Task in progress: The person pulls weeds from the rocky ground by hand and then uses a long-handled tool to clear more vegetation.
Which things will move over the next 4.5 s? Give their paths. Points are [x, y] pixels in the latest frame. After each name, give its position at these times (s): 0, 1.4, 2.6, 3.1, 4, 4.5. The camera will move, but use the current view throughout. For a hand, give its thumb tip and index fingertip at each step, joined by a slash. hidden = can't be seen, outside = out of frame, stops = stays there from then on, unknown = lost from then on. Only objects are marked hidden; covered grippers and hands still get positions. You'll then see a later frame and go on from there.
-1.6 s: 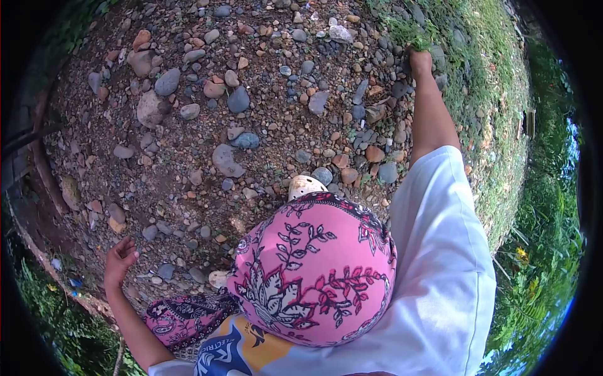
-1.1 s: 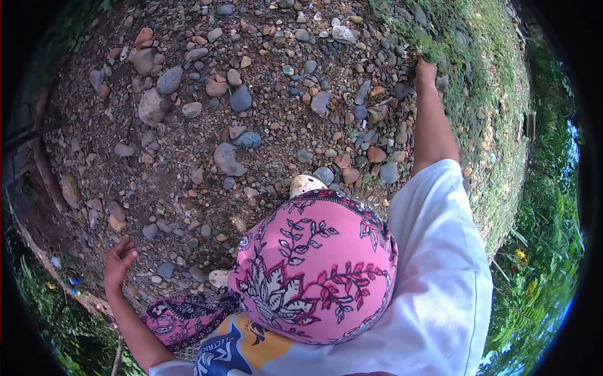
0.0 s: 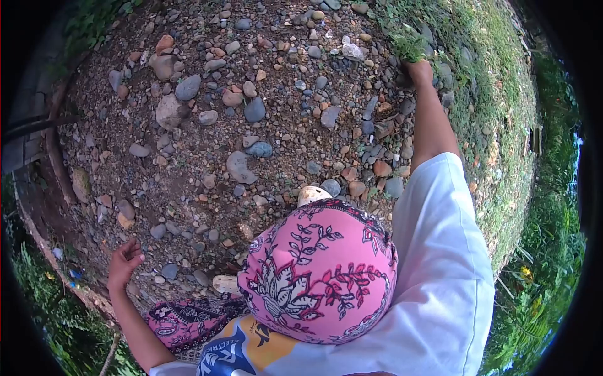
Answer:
small bunch of green weeds: [408, 47] [401, 53] [171, 162] [168, 173] hidden hidden
left hand: [142, 258]/[134, 239] [142, 254]/[133, 237] [186, 188]/[176, 162] [177, 181]/[181, 168] [76, 259]/[71, 249] [67, 200]/[58, 153]
right hand: [401, 58]/[412, 61] [400, 72]/[408, 71] [184, 172]/[183, 161] [181, 210]/[158, 169] [283, 89]/[284, 63] [302, 33]/[312, 11]

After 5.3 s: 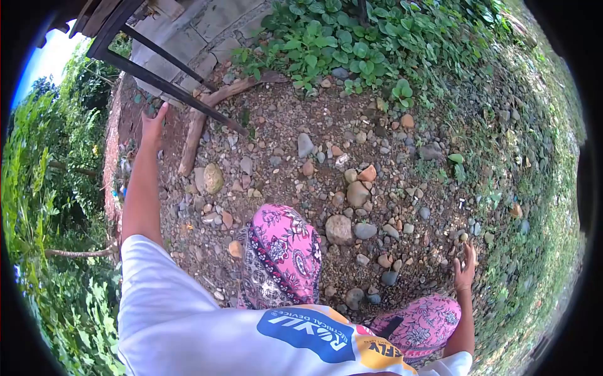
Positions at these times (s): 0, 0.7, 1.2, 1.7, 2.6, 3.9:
bunch of long leafy weeds: hidden hidden hidden [420, 99] [365, 107] [398, 68]
left hand: [166, 104]/[151, 107] [177, 81]/[174, 78] [176, 84]/[174, 81] stops
right hand: [458, 259]/[471, 243] [449, 69]/[446, 65] [413, 120]/[417, 118] [416, 102]/[418, 102] [373, 109]/[374, 107] [392, 76]/[399, 77]

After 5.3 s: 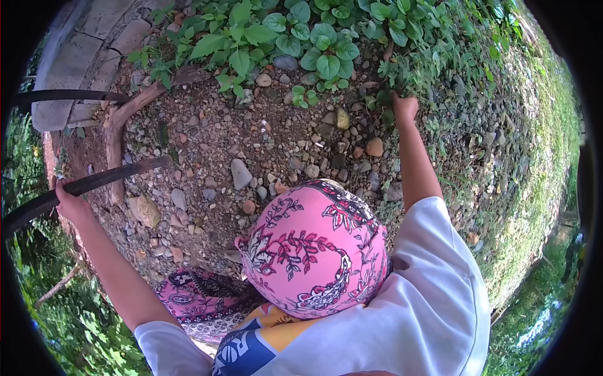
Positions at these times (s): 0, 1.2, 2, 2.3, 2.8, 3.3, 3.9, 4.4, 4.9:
bunch of long leafy weeds: [399, 78] [402, 83] [417, 87] [413, 85] [385, 115] [433, 112] [447, 111] [390, 120] [392, 119]
long dry brown leaf: [388, 52] [388, 52] [363, 89] [365, 89] [356, 100] [393, 113] [413, 197] [396, 198] [396, 198]
right hand: [391, 92]/[403, 95] [392, 86]/[388, 87] [396, 96]/[405, 103] [388, 95]/[399, 101] [375, 134]/[378, 130] [406, 130]/[414, 130] [440, 136]/[438, 141] [394, 143]/[401, 138] [401, 145]/[404, 138]

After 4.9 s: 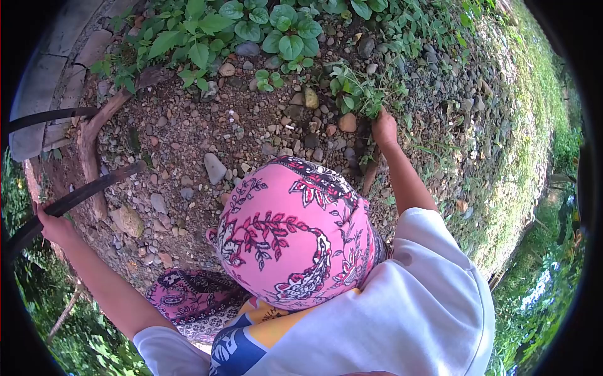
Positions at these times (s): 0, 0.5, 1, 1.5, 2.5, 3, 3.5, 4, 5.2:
bunch of long leafy weeds: [363, 92] [352, 92] [399, 85] [346, 84] [365, 71] [351, 73] [343, 40] [332, 61] [358, 34]
right hand: [375, 118]/[377, 111] [383, 105]/[381, 96] [416, 107]/[416, 107] [376, 82]/[377, 75] [391, 72]/[391, 70] [379, 87]/[380, 86] [372, 34]/[376, 37] [361, 62]/[361, 64] [391, 43]/[392, 43]

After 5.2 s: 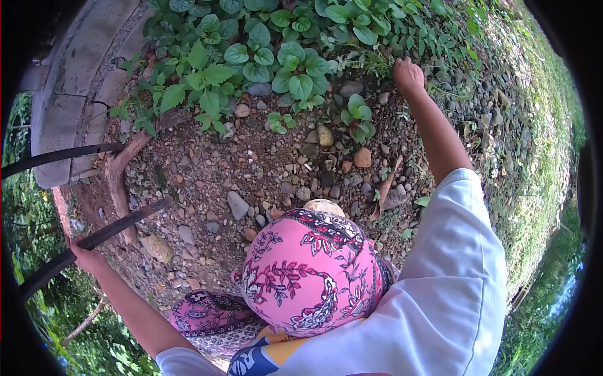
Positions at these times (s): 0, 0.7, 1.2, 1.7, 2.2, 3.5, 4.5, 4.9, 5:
bunch of long leafy weeds: [366, 63] [348, 52] [348, 52] [365, 55] [379, 48] [395, 54] [341, 89] [333, 74] [337, 75]
right hand: [399, 68]/[401, 68] [376, 45]/[377, 45] [383, 47]/[383, 51] [398, 50]/[397, 50] [407, 55]/[408, 59] [413, 73]/[415, 73] [361, 111]/[368, 104] [360, 72]/[362, 74] [364, 75]/[366, 76]

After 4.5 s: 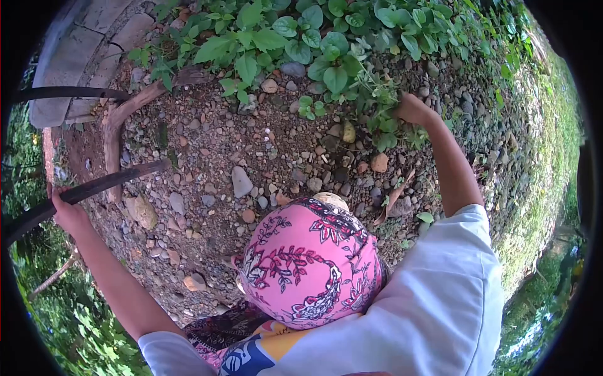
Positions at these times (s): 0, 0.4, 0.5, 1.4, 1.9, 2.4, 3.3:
bunch of long leafy weeds: [377, 92] [371, 76] [373, 78] [358, 78] [342, 111] [333, 113] [204, 105]
right hand: [391, 118]/[398, 113] [397, 81]/[398, 84] [400, 84]/[400, 86] [370, 109]/[368, 106] [371, 138]/[378, 130] [376, 140]/[376, 137] [222, 78]/[216, 75]

